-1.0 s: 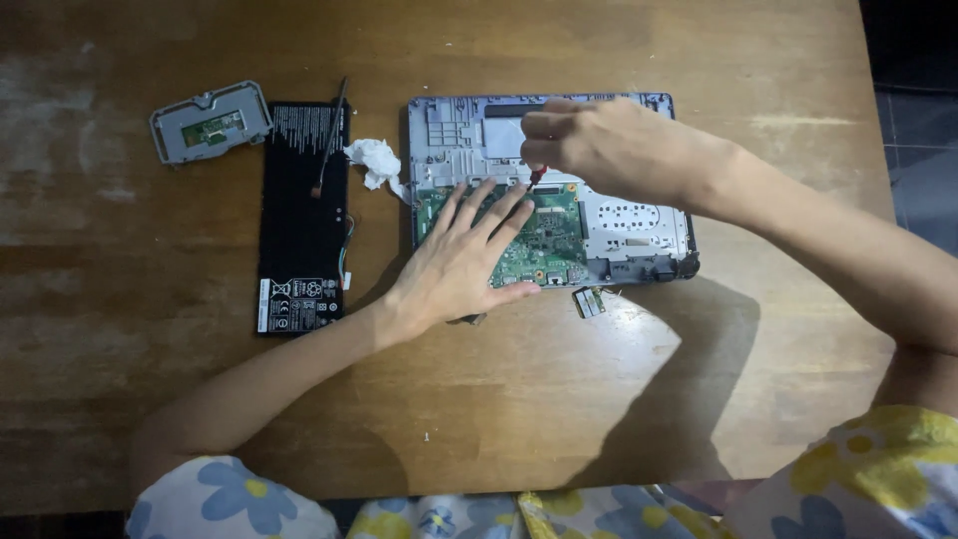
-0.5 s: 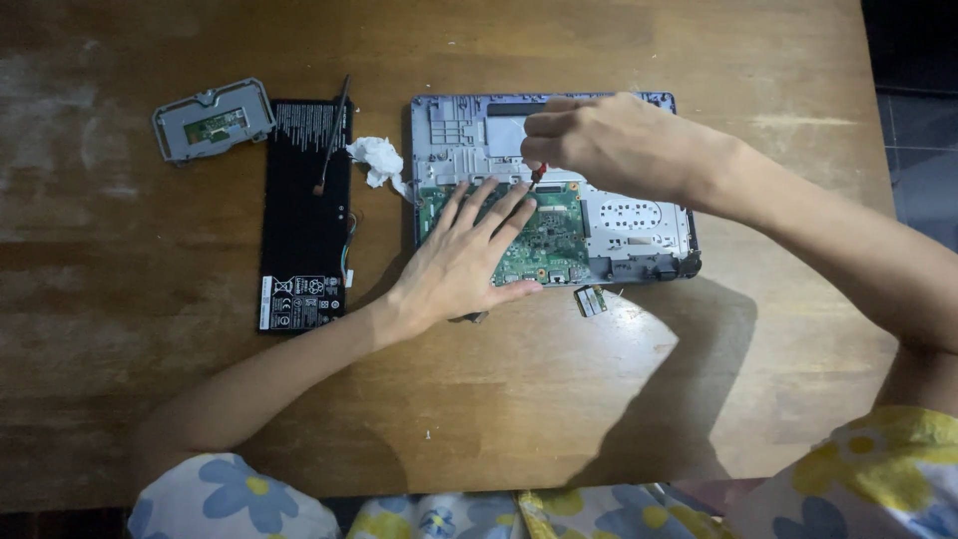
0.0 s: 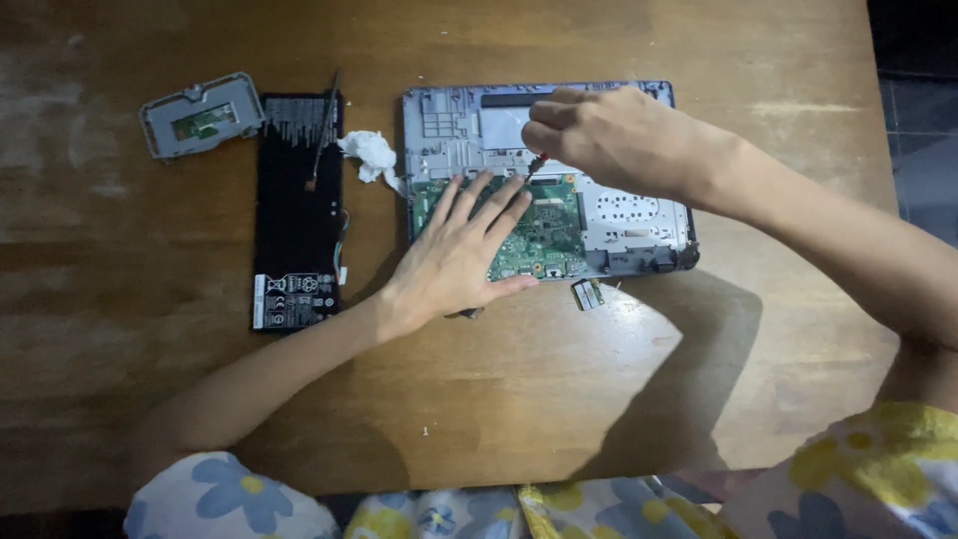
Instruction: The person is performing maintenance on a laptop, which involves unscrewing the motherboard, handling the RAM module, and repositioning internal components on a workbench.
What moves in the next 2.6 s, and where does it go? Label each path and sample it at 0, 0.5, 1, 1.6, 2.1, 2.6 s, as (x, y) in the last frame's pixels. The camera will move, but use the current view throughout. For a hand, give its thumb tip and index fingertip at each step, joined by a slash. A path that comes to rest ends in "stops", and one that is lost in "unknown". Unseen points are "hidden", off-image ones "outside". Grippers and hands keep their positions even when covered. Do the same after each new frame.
red-handled screwdriver: (537, 163) (629, 172) (590, 272) (605, 268) (631, 213) (625, 217)
small circuit card with white label: (588, 295) (588, 295) (585, 299) (594, 312) (599, 261) (596, 259)
left hand: (538, 283)/(528, 190) (537, 281)/(527, 192) (545, 286)/(552, 197) (551, 286)/(551, 198) (558, 287)/(550, 199) (557, 283)/(554, 191)
right hand: (550, 147)/(553, 143) (653, 219)/(602, 217) (581, 321)/(584, 294) (605, 335)/(598, 302) (607, 285)/(608, 248) (608, 277)/(595, 239)

